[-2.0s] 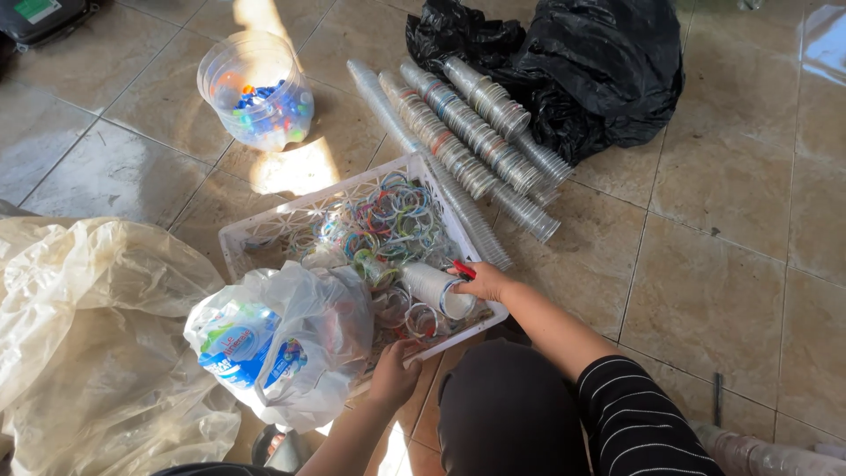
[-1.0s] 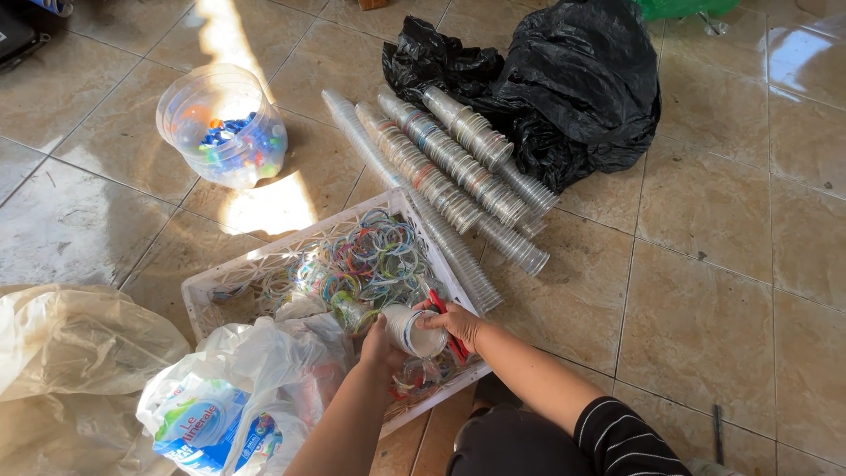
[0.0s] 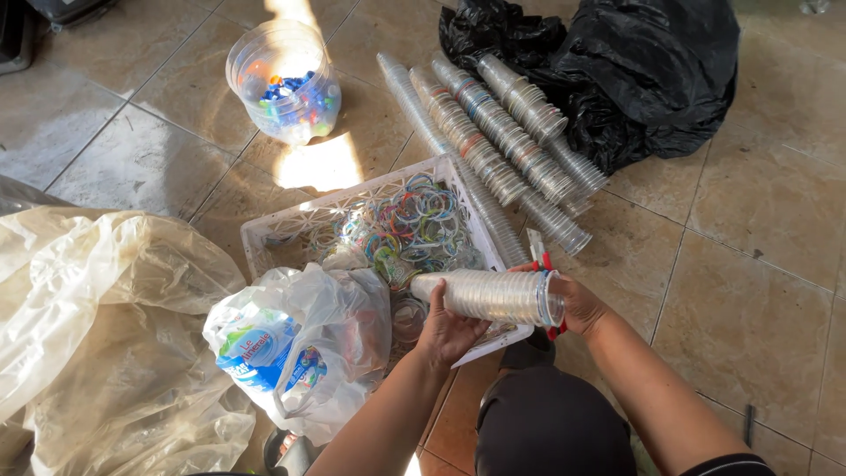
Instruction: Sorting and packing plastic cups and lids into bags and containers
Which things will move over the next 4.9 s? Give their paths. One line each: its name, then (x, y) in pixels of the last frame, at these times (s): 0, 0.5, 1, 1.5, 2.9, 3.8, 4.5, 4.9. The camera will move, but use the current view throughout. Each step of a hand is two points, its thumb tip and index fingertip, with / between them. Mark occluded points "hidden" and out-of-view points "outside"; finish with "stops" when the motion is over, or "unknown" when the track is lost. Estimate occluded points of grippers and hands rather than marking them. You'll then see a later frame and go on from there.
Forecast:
stack of clear plastic cups: (486, 296) (462, 272) (421, 262) (386, 264) (345, 269) (336, 278) (344, 266) (421, 235)
red utility knife: (549, 284) (556, 258) (537, 229) (499, 222) (464, 255) (463, 257) (523, 211) (615, 219)
left hand: (441, 280)/(468, 294) (402, 257)/(438, 270) (354, 259)/(390, 267) (326, 263)/(369, 265) (310, 269)/(336, 265) (296, 271)/(323, 281) (291, 267)/(345, 276) (366, 226)/(407, 239)
right hand: (536, 280)/(510, 268) (524, 250)/(521, 238) (503, 223)/(505, 222) (453, 218)/(466, 210) (440, 228)/(446, 236) (439, 228)/(447, 244) (498, 182)/(491, 183) (579, 209)/(578, 198)

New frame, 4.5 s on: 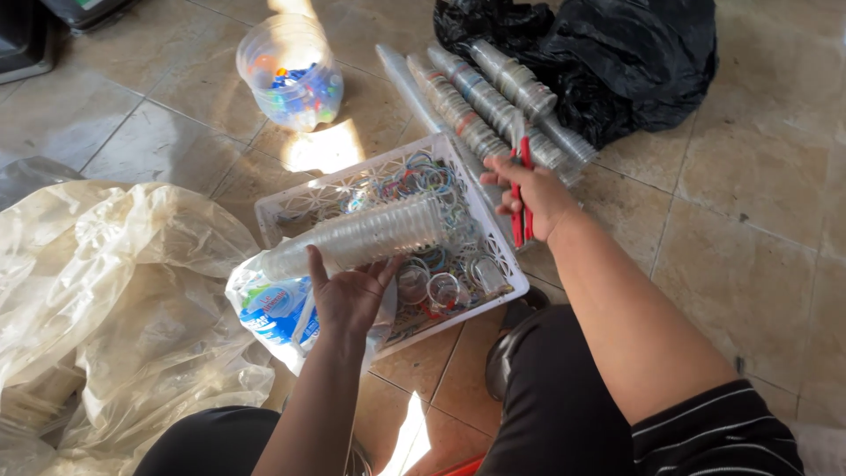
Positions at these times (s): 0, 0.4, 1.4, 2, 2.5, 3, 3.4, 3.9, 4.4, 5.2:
stack of clear plastic cups: (354, 241) (422, 208) (545, 250) (568, 266) (575, 243) (578, 240) stops
red utility knife: (521, 185) (609, 186) (577, 298) (585, 304) (571, 281) (578, 278) (610, 334) (707, 407) (633, 413) (653, 381)
left hand: (304, 245)/(354, 257) (373, 203)/(412, 219) (549, 268)/(520, 248) (552, 284)/(546, 266) (579, 262)/(560, 226) (578, 262)/(557, 222) (541, 242)/(539, 221) (496, 273)/(501, 252) (444, 299)/(448, 278) (411, 346)/(412, 322)
right hand: (496, 157)/(490, 161) (574, 178)/(572, 169) (563, 280)/(564, 286) (584, 284)/(583, 293) (563, 265)/(571, 259) (571, 258)/(577, 257) (591, 319)/(594, 314) (675, 400)/(702, 406) (616, 419)/(635, 400) (633, 381)/(662, 370)

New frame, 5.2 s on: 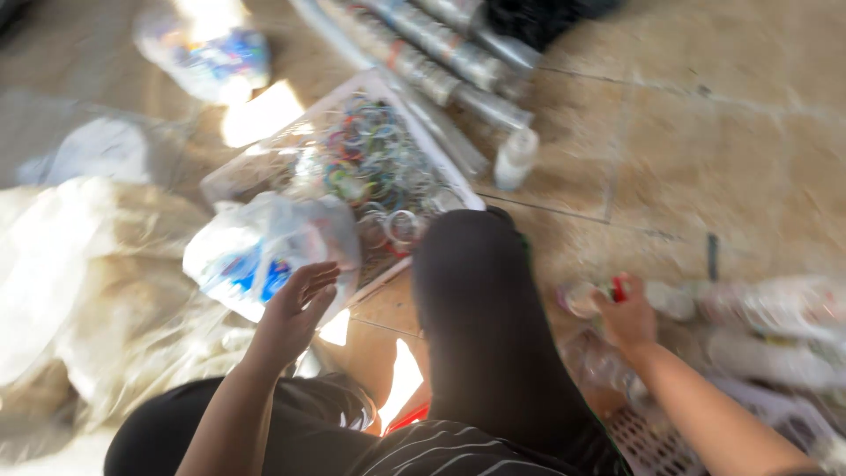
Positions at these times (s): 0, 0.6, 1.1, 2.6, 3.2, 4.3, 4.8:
red utility knife: (619, 288) (428, 193) (362, 241) (365, 255) (365, 243) (362, 234) (356, 221)
stack of brownish dirty plastic cups: hidden hidden hidden (91, 400) (104, 359) (99, 371) (47, 382)
left hand: (334, 291)/(336, 268) (231, 290)/(220, 280) (305, 309)/(306, 305) (114, 400)/(117, 408) (122, 346)/(92, 384) (102, 376)/(125, 401) (33, 410)/(50, 425)
right hand: (598, 292)/(628, 277) (399, 205)/(389, 184) (351, 274)/(366, 246) (342, 272)/(348, 270) (354, 267)/(359, 263) (341, 255)/(346, 250) (337, 242)/(343, 238)

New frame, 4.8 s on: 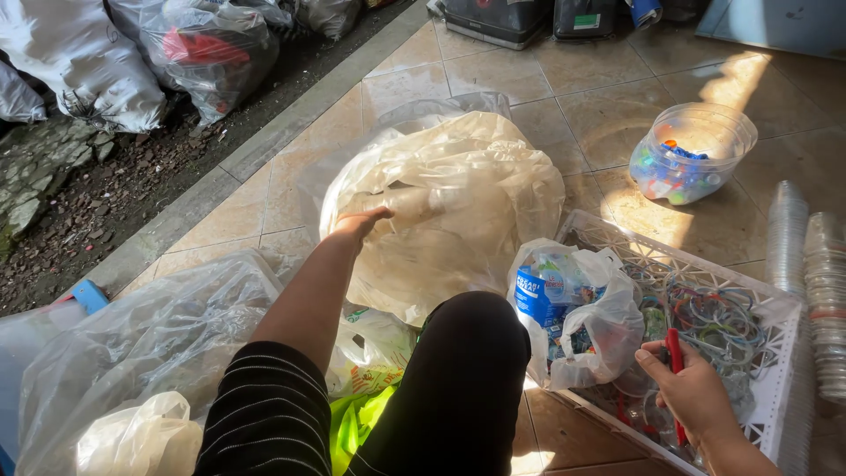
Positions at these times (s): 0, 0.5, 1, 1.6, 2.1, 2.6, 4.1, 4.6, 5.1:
red utility knife: (675, 364) (683, 356) (731, 351) (785, 352) (708, 356) (673, 377) (679, 399) (671, 400) (671, 395)
stack of brownish dirty plastic cups: (403, 208) (464, 216) (522, 237) (635, 335) (653, 375) (638, 404) (631, 413) stops
left hand: (388, 213)/(375, 224) (451, 227)/(401, 226) (500, 245)/(462, 209) (587, 350)/(624, 327) (639, 371)/(639, 382) (606, 433)/(624, 408) (617, 417)/(609, 405) (607, 419)/(604, 409) (608, 416)/(607, 406)
right hand: (641, 355)/(642, 356) (652, 339)/(655, 339) (696, 328)/(703, 331) (745, 326)/(755, 332) (684, 367)/(686, 363) (664, 398)/(664, 397) (664, 423)/(669, 423) (663, 424)/(666, 425) (657, 418)/(665, 421)

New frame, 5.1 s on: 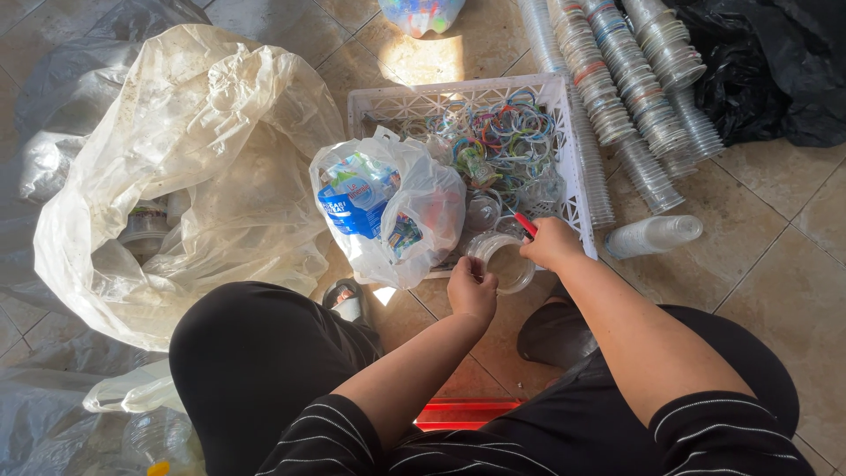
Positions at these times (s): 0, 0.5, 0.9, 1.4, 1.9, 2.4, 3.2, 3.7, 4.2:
red utility knife: (525, 225) (525, 225) (524, 225) (520, 223) (515, 228) (513, 230) (516, 231) (569, 220) (518, 185)
stack of brownish dirty plastic cups: (500, 262) (499, 263) (498, 265) (491, 264) (492, 266) (491, 268) (500, 275) (491, 287) (491, 287)
single clear plastic cup: hidden hidden hidden hidden hidden hidden (495, 257) (527, 251) (469, 207)
white plastic bag of colorful labels: (387, 208) (387, 208) (387, 208) (387, 208) (387, 208) (387, 208) (387, 208) (376, 220) (395, 234)
left hand: (488, 277)/(483, 269) (485, 277)/(480, 267) (487, 271)/(475, 259) (474, 269)/(469, 261) (472, 266)/(469, 262) (471, 267)/(467, 263) (482, 272)/(475, 266) (415, 241)/(365, 232) (497, 298)/(489, 267)
right hand: (524, 251)/(531, 248) (525, 253)/(529, 249) (524, 255)/(528, 251) (521, 251)/(518, 246) (517, 250)/(517, 244) (515, 253)/(517, 249) (514, 259)/(513, 251) (542, 237)/(546, 230) (484, 181)/(498, 181)

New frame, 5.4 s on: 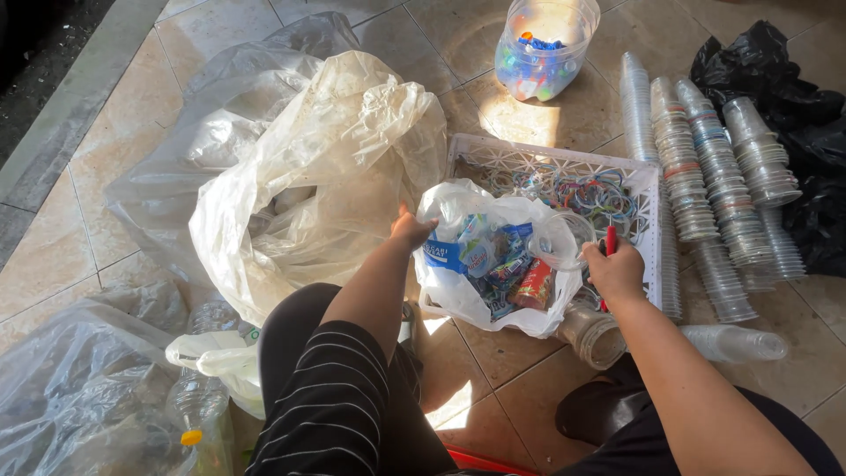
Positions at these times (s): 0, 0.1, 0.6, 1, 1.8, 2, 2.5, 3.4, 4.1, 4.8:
red utility knife: (609, 251) (605, 253) (512, 259) (559, 242) (596, 265) (603, 259) (593, 256) (590, 243) (574, 299) (559, 301)
single clear plastic cup: (559, 241) (547, 240) (490, 265) (517, 250) (526, 234) (523, 223) (515, 239) (514, 229) (496, 226) (481, 297)
left hand: (436, 223)/(402, 205) (444, 223)/(416, 215) (440, 207)/(431, 208) (452, 220)/(423, 195) (484, 266)/(480, 222) (483, 253)/(477, 219) (478, 251)/(473, 215) (473, 240)/(464, 217) (509, 245)/(479, 193) (517, 266)/(484, 224)
right hand: (584, 251)/(593, 253) (576, 247)/(584, 250) (509, 271)/(519, 258) (542, 253)/(555, 245) (571, 249)/(582, 249) (577, 228)/(582, 242) (556, 239)/(562, 244) (549, 242)/(556, 239) (558, 262)/(546, 258) (554, 279)/(541, 238)

